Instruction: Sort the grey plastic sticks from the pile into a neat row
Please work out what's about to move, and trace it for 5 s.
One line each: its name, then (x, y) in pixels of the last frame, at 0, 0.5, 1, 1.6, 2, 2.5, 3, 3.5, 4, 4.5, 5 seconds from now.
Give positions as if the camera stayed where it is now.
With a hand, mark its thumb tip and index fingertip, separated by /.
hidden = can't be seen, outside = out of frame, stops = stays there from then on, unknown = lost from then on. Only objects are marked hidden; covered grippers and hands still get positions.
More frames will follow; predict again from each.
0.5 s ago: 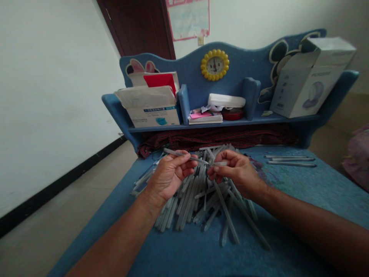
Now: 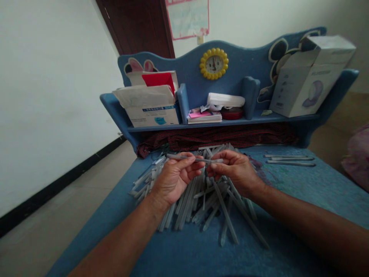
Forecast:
grey translucent pen barrel: (190, 158) (193, 161) (197, 162) (192, 159) (194, 162) (196, 157) (237, 146) (261, 153) (280, 159) (294, 163) (294, 163)
left hand: (195, 159)/(193, 157) (196, 161)/(196, 159) (201, 163)/(199, 160) (194, 157)/(192, 158) (200, 161)/(197, 160) (195, 153)/(196, 157) (202, 157)/(210, 170) (198, 159)/(197, 165) (195, 157)/(194, 163) (198, 163)/(196, 172) (197, 165)/(197, 171)
right hand: (211, 166)/(212, 161) (211, 167)/(212, 169) (213, 168)/(213, 170) (212, 170)/(211, 180) (213, 170)/(214, 181) (210, 168)/(210, 171) (234, 153)/(232, 151) (295, 166)/(291, 170) (288, 158)/(285, 160) (249, 174)/(249, 176) (225, 174)/(224, 179)

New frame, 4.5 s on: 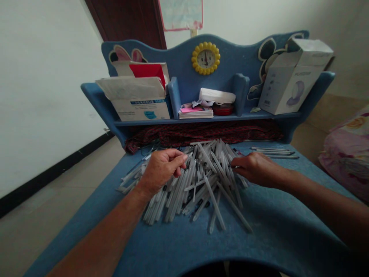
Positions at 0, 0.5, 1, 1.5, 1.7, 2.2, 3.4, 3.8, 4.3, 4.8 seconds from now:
grey translucent pen barrel: (238, 212) (238, 212) (238, 212) (238, 212) (238, 212) (244, 222) (181, 156) (183, 155) (183, 156) (188, 156)
left hand: (187, 157)/(186, 166) (187, 160)/(186, 166) (189, 162)/(188, 167) (190, 164)/(190, 170) (192, 165)/(191, 170) (196, 171)/(196, 176) (191, 161)/(192, 159) (191, 161)/(192, 162) (189, 161)/(190, 160) (187, 162)/(188, 162)
right hand: (237, 168)/(237, 170) (214, 168)/(214, 173) (215, 169)/(213, 173) (219, 170)/(218, 174) (220, 170)/(217, 170) (246, 209)/(244, 222) (215, 206)/(213, 209) (215, 205)/(213, 210) (206, 190)/(207, 194) (235, 129)/(235, 130)

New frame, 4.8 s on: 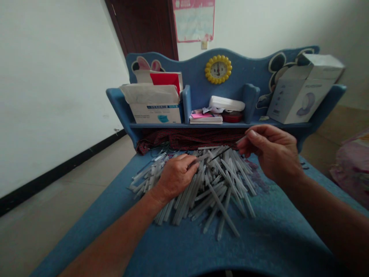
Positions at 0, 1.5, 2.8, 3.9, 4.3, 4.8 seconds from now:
thin dark pen refill: (226, 149) (231, 144) (239, 139) hidden hidden hidden
grey translucent pen barrel: (224, 215) (224, 215) (224, 215) (224, 215) (224, 215) (226, 228)
left hand: (197, 164)/(198, 164) (198, 168)/(197, 170) (201, 169)/(200, 172) (200, 165)/(201, 167) (201, 167)/(202, 167) (202, 169)/(202, 171)
right hand: (248, 135)/(247, 136) (252, 131)/(252, 133) (261, 125)/(262, 128) (218, 206)/(220, 209) (224, 204)/(225, 206) (224, 211)/(225, 214)

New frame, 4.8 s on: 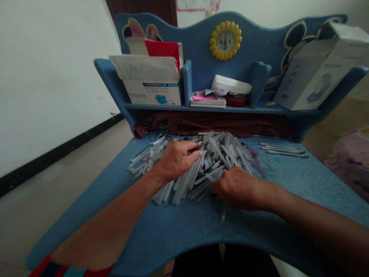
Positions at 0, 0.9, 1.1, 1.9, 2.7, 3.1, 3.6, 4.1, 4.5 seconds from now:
grey translucent pen barrel: (202, 142) (209, 154) (207, 155) hidden (203, 146) (203, 144) (201, 139) (195, 137) (196, 137)
grey translucent pen barrel: (226, 194) (226, 194) (226, 194) (189, 213) (189, 199) (189, 198) (201, 210) stops
grey translucent pen barrel: (224, 209) (227, 199) stops
left hand: (201, 152)/(201, 155) (204, 160)/(206, 162) (206, 160)/(205, 162) (210, 162)/(206, 164) (202, 152)/(200, 153) (202, 150)/(199, 151) (198, 145)/(197, 144) (193, 142)/(192, 141) (192, 142)/(191, 142)
right hand: (221, 193)/(221, 196) (230, 149)/(228, 150) (234, 150)/(232, 151) (193, 276)/(200, 267) (198, 243)/(204, 237) (199, 245)/(205, 240) (225, 141)/(221, 142) (218, 136)/(215, 138) (217, 135)/(214, 137)

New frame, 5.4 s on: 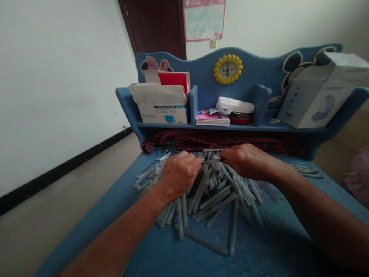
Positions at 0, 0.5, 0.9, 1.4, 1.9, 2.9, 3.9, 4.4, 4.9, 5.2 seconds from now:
left hand: (202, 167)/(199, 167) (203, 170)/(200, 169) (204, 169)/(203, 167) stops

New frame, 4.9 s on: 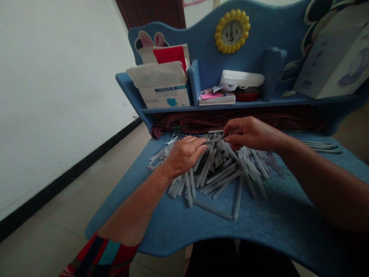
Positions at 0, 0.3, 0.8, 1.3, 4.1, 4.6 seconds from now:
grey translucent pen barrel: (211, 141) (210, 141) (210, 141) (210, 141) (178, 125) (180, 128)
left hand: (207, 147)/(207, 145) (206, 148)/(207, 145) (206, 147)/(207, 144) (205, 147)/(206, 145) (185, 130)/(183, 127) (187, 131)/(185, 131)

